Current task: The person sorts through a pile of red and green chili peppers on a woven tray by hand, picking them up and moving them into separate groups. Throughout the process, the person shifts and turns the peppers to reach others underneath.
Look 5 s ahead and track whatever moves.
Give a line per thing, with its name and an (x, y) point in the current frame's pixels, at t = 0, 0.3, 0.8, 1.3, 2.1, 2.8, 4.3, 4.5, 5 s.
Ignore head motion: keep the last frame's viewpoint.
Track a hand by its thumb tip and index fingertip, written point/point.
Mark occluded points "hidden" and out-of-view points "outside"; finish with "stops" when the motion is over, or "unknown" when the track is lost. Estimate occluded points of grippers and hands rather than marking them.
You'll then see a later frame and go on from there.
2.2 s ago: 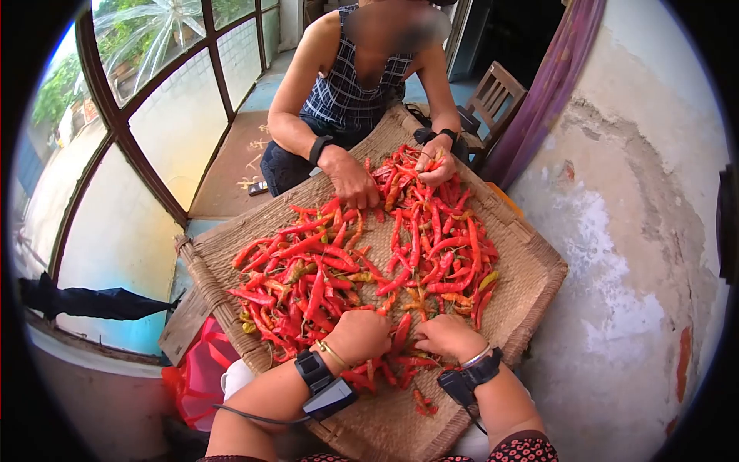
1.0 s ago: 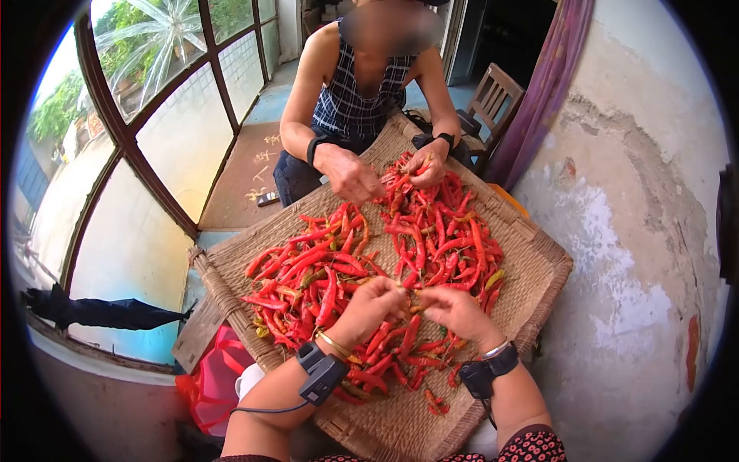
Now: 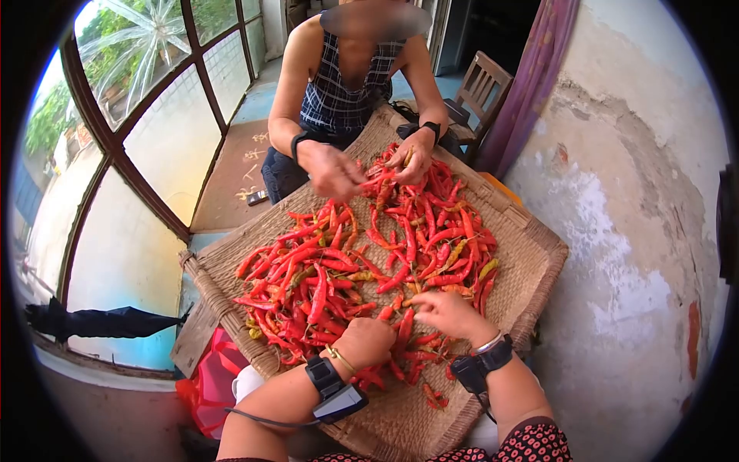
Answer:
left hand: (389, 355)/(380, 344) (386, 357)/(376, 347) (400, 322)/(391, 322) (393, 300)/(390, 286) (421, 322)/(423, 309) (390, 361)/(386, 345) (367, 302)/(359, 292) (389, 332)/(383, 320) (401, 333)/(397, 326)
right hand: (418, 316)/(414, 302) (412, 340)/(404, 323) (409, 348)/(405, 334) (433, 281)/(431, 265) (417, 297)/(420, 309) (417, 345)/(407, 329) (434, 291)/(430, 282) (414, 326)/(407, 311) (418, 324)/(416, 317)

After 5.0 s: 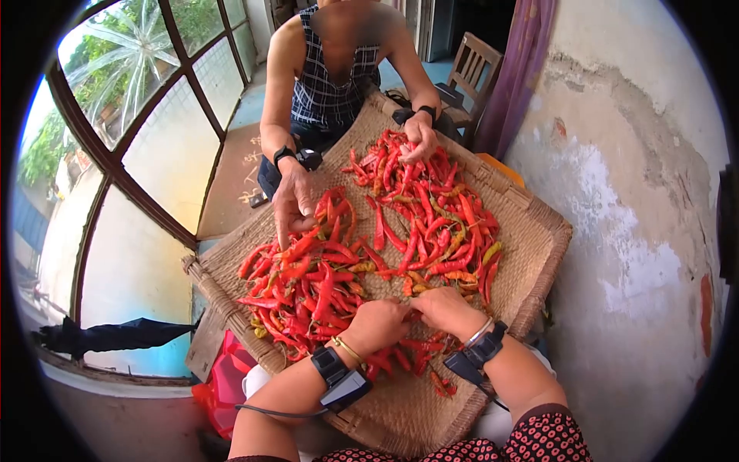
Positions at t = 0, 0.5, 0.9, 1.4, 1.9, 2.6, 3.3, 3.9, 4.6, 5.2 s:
plump orange-red chili pepper: (412, 312) (452, 241) stops
slender red chili pepper: hidden hidden hidden hidden (402, 314) (381, 282) (384, 268) hidden hidden hidden
left hand: (404, 322)/(400, 316) (391, 321)/(379, 313) (391, 354)/(387, 337) (390, 354)/(387, 344) (409, 325)/(401, 314) (376, 264)/(379, 271) (374, 256)/(380, 256) (398, 320)/(395, 321) (392, 328)/(382, 323) (399, 302)/(395, 301)
right hand: (422, 312)/(419, 305) (464, 245)/(465, 233) (425, 358)/(416, 343) (421, 352)/(416, 337) (408, 319)/(402, 309) (438, 275)/(437, 266) (420, 322)/(418, 312) (415, 319)/(405, 303) (426, 279)/(421, 271) (419, 316)/(418, 304)

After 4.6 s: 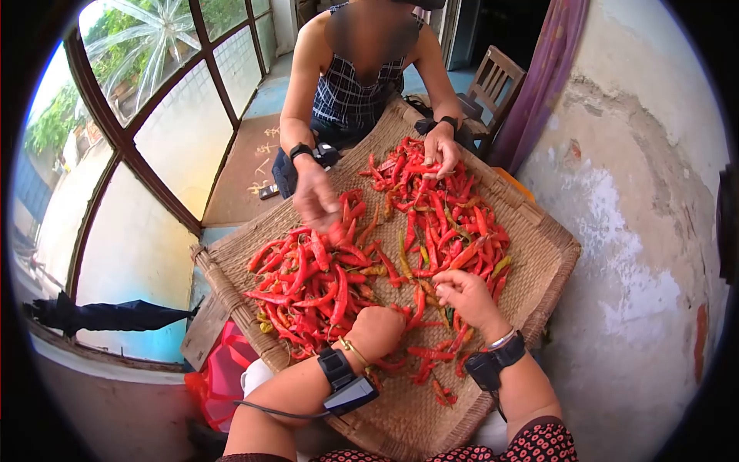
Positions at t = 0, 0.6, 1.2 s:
left hand: (399, 334)/(390, 327) (412, 308)/(406, 307) (387, 331)/(377, 321)
right hand: (439, 287)/(435, 279) (429, 323)/(428, 311) (466, 270)/(464, 261)

